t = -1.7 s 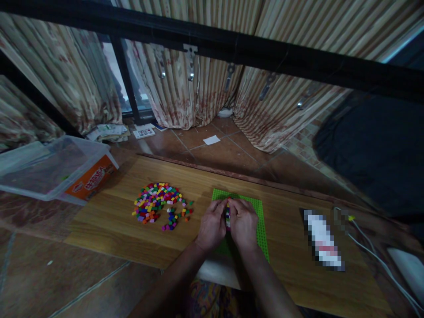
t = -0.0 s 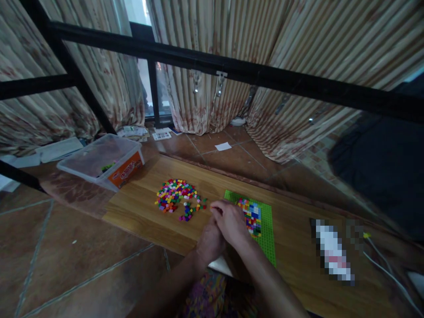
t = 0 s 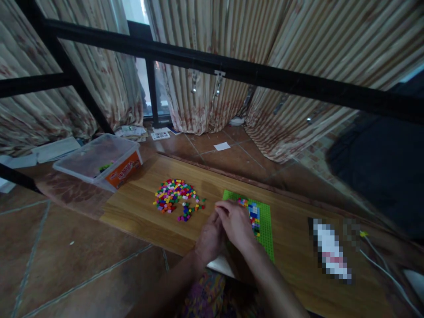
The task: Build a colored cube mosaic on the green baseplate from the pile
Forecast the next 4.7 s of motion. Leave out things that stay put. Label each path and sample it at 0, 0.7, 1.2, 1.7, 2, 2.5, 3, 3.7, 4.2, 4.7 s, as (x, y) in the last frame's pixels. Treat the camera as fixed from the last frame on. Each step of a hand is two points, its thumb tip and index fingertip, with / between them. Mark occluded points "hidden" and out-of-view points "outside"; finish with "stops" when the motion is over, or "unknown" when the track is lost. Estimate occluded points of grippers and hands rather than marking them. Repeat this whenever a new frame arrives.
small red cube: (203, 207) (203, 207) (203, 207) (203, 207) (203, 207) (203, 207) (203, 207) (246, 203) (245, 202) hidden
small dark cube: (216, 207) (242, 202) hidden hidden hidden hidden hidden hidden hidden hidden
right hand: (219, 207)/(214, 208) (243, 202)/(239, 201) (245, 205)/(241, 204) (244, 205)/(239, 204) (245, 205)/(239, 205) (212, 210)/(207, 209) (204, 208)/(201, 209) (250, 205)/(243, 203) (247, 201)/(243, 203) (251, 209)/(244, 204)

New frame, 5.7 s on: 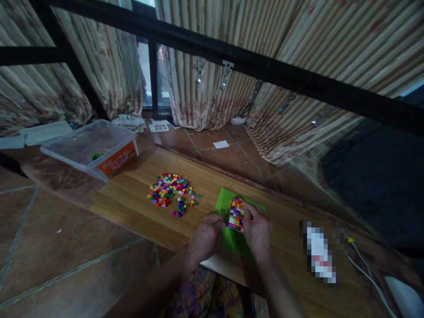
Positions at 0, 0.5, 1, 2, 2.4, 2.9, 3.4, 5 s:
small dark green cube: (197, 203) (197, 203) (196, 203) (245, 203) (243, 203) hidden hidden hidden
right hand: (247, 208)/(240, 203) (208, 208)/(203, 206) (196, 205)/(194, 206) (245, 203)/(242, 202) (245, 203)/(242, 204) (244, 204)/(241, 206) (243, 204)/(240, 207) (200, 199)/(199, 200)

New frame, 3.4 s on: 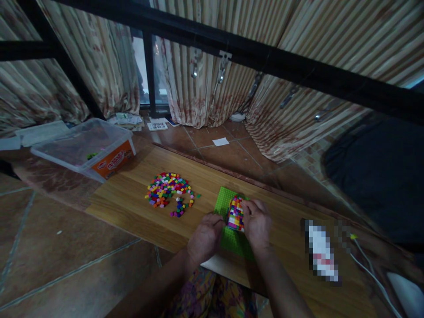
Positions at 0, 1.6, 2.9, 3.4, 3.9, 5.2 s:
small green cube: (199, 196) (197, 199) (248, 203) (258, 206) (246, 202) hidden
right hand: (243, 203)/(240, 206) (199, 199)/(198, 200) (250, 206)/(244, 205) (260, 208)/(255, 206) (251, 206)/(242, 201) (249, 205)/(243, 198)

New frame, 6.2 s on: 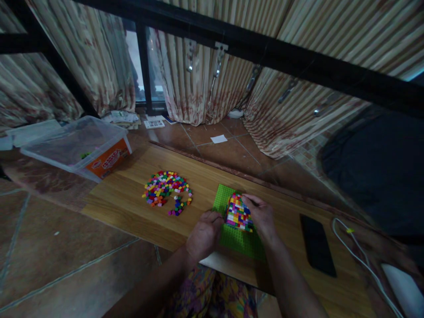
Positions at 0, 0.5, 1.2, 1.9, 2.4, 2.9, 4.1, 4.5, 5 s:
small yellow cube: hidden (189, 203) (184, 200) (194, 198) (254, 205) (243, 200) hidden hidden hidden
left hand: (221, 227)/(227, 227) (219, 227)/(226, 227) (179, 235)/(188, 230) (181, 220)/(184, 217) (186, 210)/(189, 207) (186, 210)/(189, 207) (184, 211)/(188, 210) (175, 221)/(181, 216) (135, 204)/(142, 199)
right hand: (243, 197)/(241, 197) (242, 197)/(241, 196) (188, 200)/(184, 198) (200, 202)/(191, 198) (259, 208)/(253, 206) (250, 200)/(245, 200) (246, 203)/(244, 201) (262, 201)/(259, 198) (176, 199)/(170, 199)

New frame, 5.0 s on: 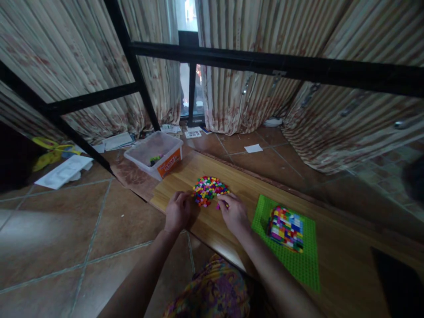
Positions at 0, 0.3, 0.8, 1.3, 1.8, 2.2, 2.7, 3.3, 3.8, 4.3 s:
small light-colored cube: hidden (214, 193) (256, 213) (304, 216) (297, 215) hidden hidden hidden hidden hidden
right hand: (221, 200)/(216, 200) (215, 195)/(211, 195) (262, 215)/(256, 213) (308, 218)/(299, 217) (301, 217)/(293, 217) (302, 216)/(292, 216) (301, 217)/(291, 218) (288, 226)/(279, 222) (238, 208)/(227, 205) (237, 206)/(230, 206)

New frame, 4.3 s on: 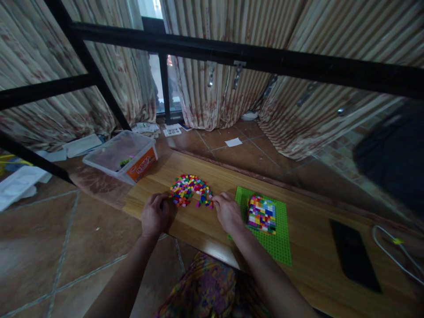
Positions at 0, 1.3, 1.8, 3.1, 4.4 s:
small plastic cube: (213, 201) (272, 200) hidden hidden hidden
right hand: (215, 202)/(209, 203) (276, 206)/(269, 199) (281, 202)/(277, 200) (285, 201)/(275, 201) (217, 215)/(215, 218)

